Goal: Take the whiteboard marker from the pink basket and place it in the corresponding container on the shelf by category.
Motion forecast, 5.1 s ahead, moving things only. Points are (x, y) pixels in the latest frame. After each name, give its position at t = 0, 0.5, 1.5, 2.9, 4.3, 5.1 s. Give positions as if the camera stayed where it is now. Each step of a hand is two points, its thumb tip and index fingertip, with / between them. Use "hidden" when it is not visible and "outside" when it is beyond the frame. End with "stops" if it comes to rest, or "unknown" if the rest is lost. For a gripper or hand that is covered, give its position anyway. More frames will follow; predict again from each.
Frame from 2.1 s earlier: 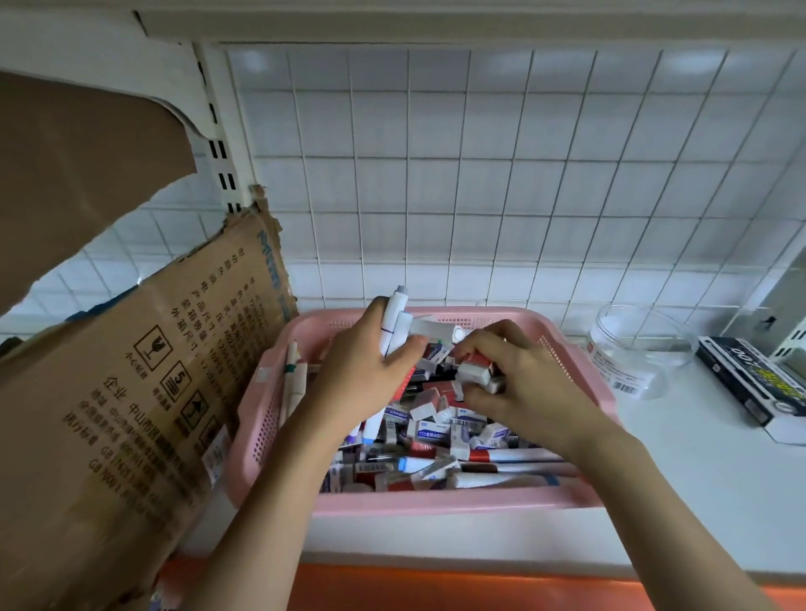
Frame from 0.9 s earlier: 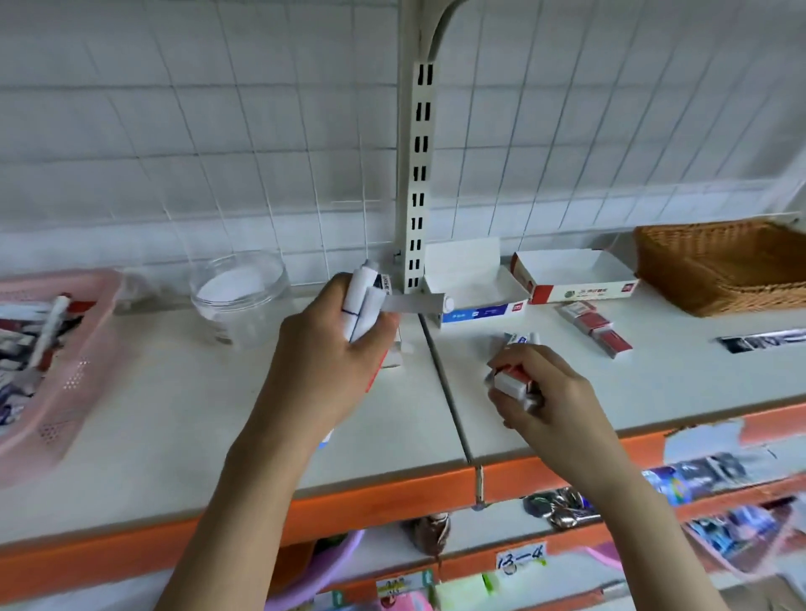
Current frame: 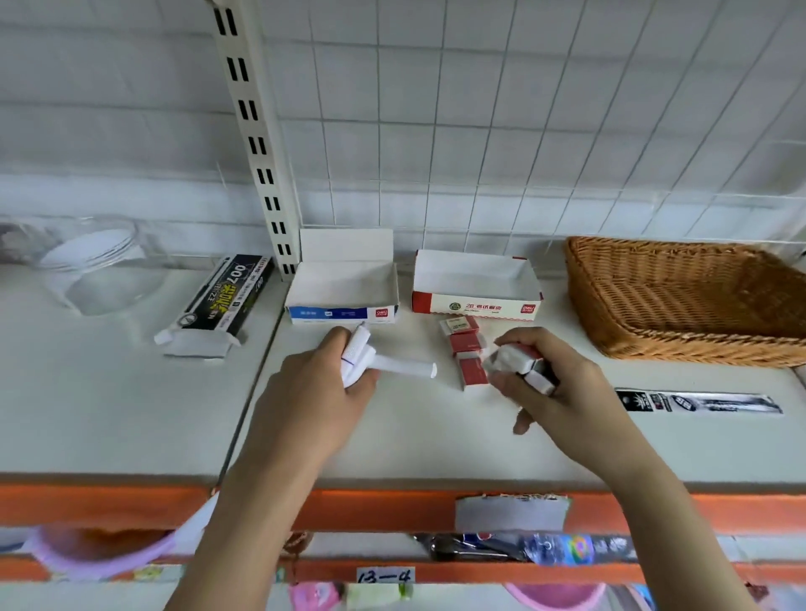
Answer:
bunch of white markers: (356, 358) (220, 335) (178, 319) (385, 328) (226, 306) outside
plain white marker: (403, 367) (317, 351) (305, 349) (425, 347) (317, 306) (764, 358)
small handful of erasers: (519, 364) (398, 357) (381, 346) (478, 362) (511, 380) (511, 380)
thin white marker with pink band: hidden hidden hidden (526, 315) (401, 313) (794, 321)
left hand: (378, 357)/(361, 341) (284, 341)/(270, 332) (281, 338)/(256, 336) (395, 333)/(382, 315) (294, 310)/(274, 322) (733, 341)/(719, 328)
right hand: (493, 375)/(498, 349) (380, 363)/(364, 348) (357, 341)/(353, 339) (449, 362)/(455, 343) (376, 371)/(330, 339) outside

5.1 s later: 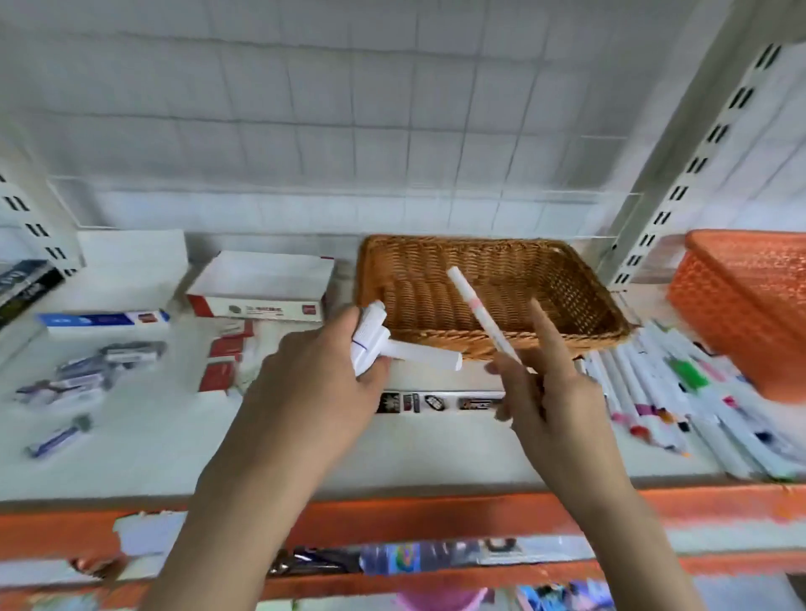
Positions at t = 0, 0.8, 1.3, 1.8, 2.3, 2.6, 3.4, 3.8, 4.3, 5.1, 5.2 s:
bunch of white markers: (369, 340) outside outside outside (773, 327) (763, 348) (789, 419) (789, 419) hidden hidden hidden
plain white marker: (422, 355) (654, 406) (685, 391) (658, 368) hidden hidden hidden hidden hidden hidden hidden
white marker with blue band: hidden hidden hidden hidden hidden hidden (612, 409) (651, 454) (600, 391) (673, 371) (671, 370)
red eraser: hidden hidden hidden hidden hidden (659, 357) (643, 356) stops
left hand: (394, 338)/(377, 324) (612, 387)/(610, 373) (637, 348)/(604, 343) (697, 320)/(657, 320) (691, 340)/(645, 321) (672, 362)/(642, 323) (574, 391)/(572, 368) (656, 430)/(594, 429) (599, 399)/(583, 406) (663, 362)/(651, 354) (614, 385)/(601, 379)
right hand: (498, 360)/(517, 299) (681, 417)/(644, 405) (720, 415)/(722, 403) (665, 405)/(658, 403) (696, 417)/(685, 388) (709, 411)/(693, 388) (633, 399)/(670, 389) (693, 367)/(704, 365) (648, 368)/(686, 362) (704, 334)/(681, 330) (669, 341)/(648, 329)

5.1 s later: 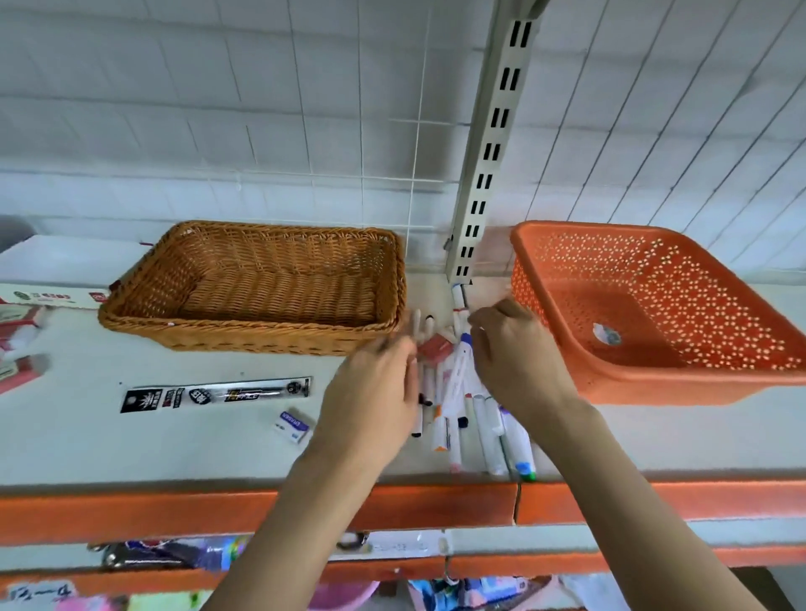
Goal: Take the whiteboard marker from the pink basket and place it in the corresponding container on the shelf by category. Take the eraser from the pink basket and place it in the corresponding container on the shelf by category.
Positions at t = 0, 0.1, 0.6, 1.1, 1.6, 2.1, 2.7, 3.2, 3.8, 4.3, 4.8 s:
white marker with blue band: (458, 365) (456, 364) (446, 355) (436, 347) (436, 347) hidden hidden hidden hidden hidden hidden
red eraser: (436, 349) (433, 348) (466, 343) (462, 362) (457, 381) (129, 398) outside outside hidden hidden hidden
white and blue eraser: (292, 426) (301, 423) (347, 408) (354, 383) (360, 361) (9, 376) outside outside hidden hidden hidden
white and blue eraser: (392, 371) (392, 371) (392, 371) (420, 359) hidden hidden hidden hidden hidden hidden hidden
left hand: (416, 355)/(417, 347) (360, 379)/(358, 372) (371, 400)/(356, 360) (434, 357)/(404, 332) (349, 366)/(349, 366) outside/(6, 384) outside outside outside outside outside
right hand: (485, 327)/(474, 323) (448, 333)/(442, 322) (450, 355)/(453, 333) (460, 378)/(474, 362) (432, 362)/(438, 349) (115, 380)/(151, 392) outside outside outside outside outside

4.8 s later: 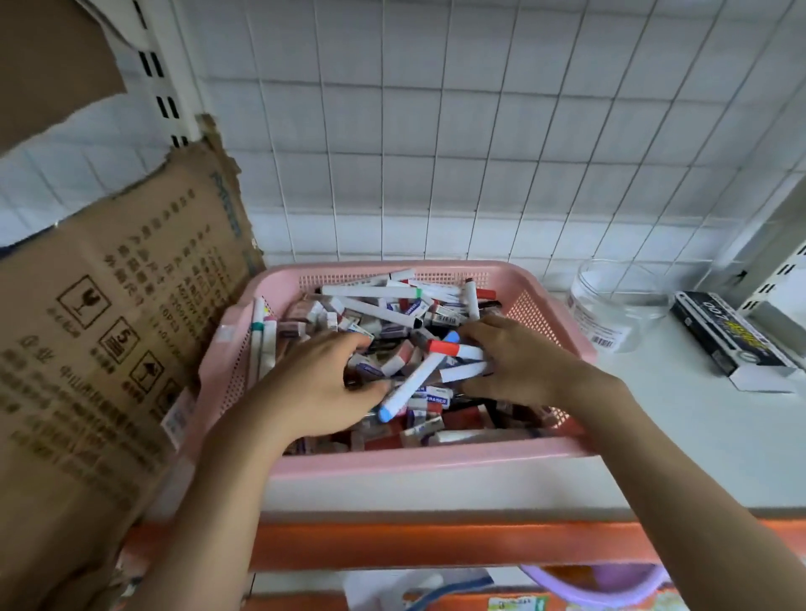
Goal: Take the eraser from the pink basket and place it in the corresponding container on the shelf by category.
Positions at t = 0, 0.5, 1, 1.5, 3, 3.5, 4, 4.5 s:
white marker with light blue cap: (417, 377) (464, 313) stops
brown-capped and red-capped markers: hidden hidden hidden hidden (589, 287) outside outside outside
handful of mixed erasers: hidden hidden (373, 357) (372, 358) (435, 308) outside outside outside
a few white and red erasers: hidden hidden hidden hidden (541, 281) outside outside outside
left hand: (395, 375)/(378, 324) (406, 416)/(385, 337) (410, 410)/(386, 328) (412, 413)/(380, 317) (473, 300)/(472, 282) outside outside outside
right hand: (451, 385)/(448, 333) (451, 397)/(438, 331) (447, 394)/(442, 353) (446, 396)/(431, 353) (559, 275)/(579, 293) outside outside outside

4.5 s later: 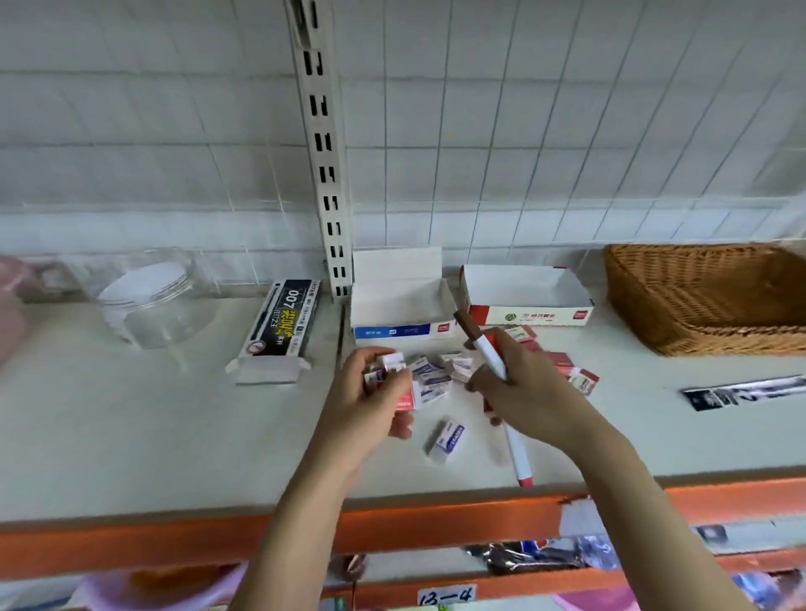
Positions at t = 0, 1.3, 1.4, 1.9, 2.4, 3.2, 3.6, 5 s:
brown-capped and red-capped markers: (492, 362) (507, 338) (531, 332) (614, 325) (610, 326) (441, 335) (481, 331) (647, 354)
handful of mixed erasers: (390, 378) (405, 364) (421, 356) (466, 343) (463, 349) (358, 379) (382, 359) (526, 333)
a few white and red erasers: (463, 368) (481, 343) (511, 361) (560, 347) (566, 367) stops
left hand: (407, 372)/(404, 357) (427, 344)/(425, 331) (447, 339)/(444, 327) (494, 329)/(490, 313) (490, 335)/(484, 318) (377, 359)/(371, 347) (411, 352)/(402, 332) (558, 285)/(551, 309)
right hand: (477, 371)/(467, 355) (467, 362)/(466, 341) (490, 347)/(485, 335) (578, 349)/(562, 323) (572, 330)/(563, 327) (410, 329)/(431, 356) (448, 333)/(474, 363) (621, 362)/(633, 386)

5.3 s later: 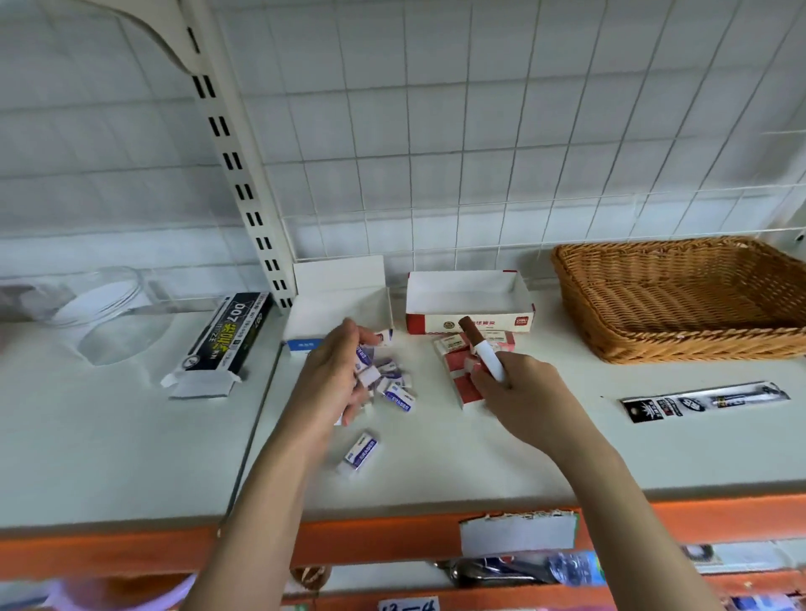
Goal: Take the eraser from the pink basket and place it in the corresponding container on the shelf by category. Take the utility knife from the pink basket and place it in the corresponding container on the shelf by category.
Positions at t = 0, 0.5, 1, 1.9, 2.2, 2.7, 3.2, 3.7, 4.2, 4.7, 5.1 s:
brown-capped and red-capped markers: (487, 358) (440, 375) (609, 346) outside outside hidden hidden hidden hidden hidden hidden
handful of mixed erasers: (369, 372) (359, 384) (359, 384) (359, 384) (359, 384) (359, 384) (359, 384) hidden hidden hidden hidden
left hand: (351, 317)/(378, 344) (321, 324)/(337, 330) (474, 329)/(473, 331) (801, 378)/(799, 383) (716, 390)/(714, 393) (279, 453)/(289, 454) (131, 443)/(139, 449) outside outside outside outside
right hand: (478, 360)/(489, 388) (441, 380)/(450, 398) (584, 339)/(614, 377) outside outside (431, 426)/(426, 421) (257, 408)/(244, 421) outside outside outside outside

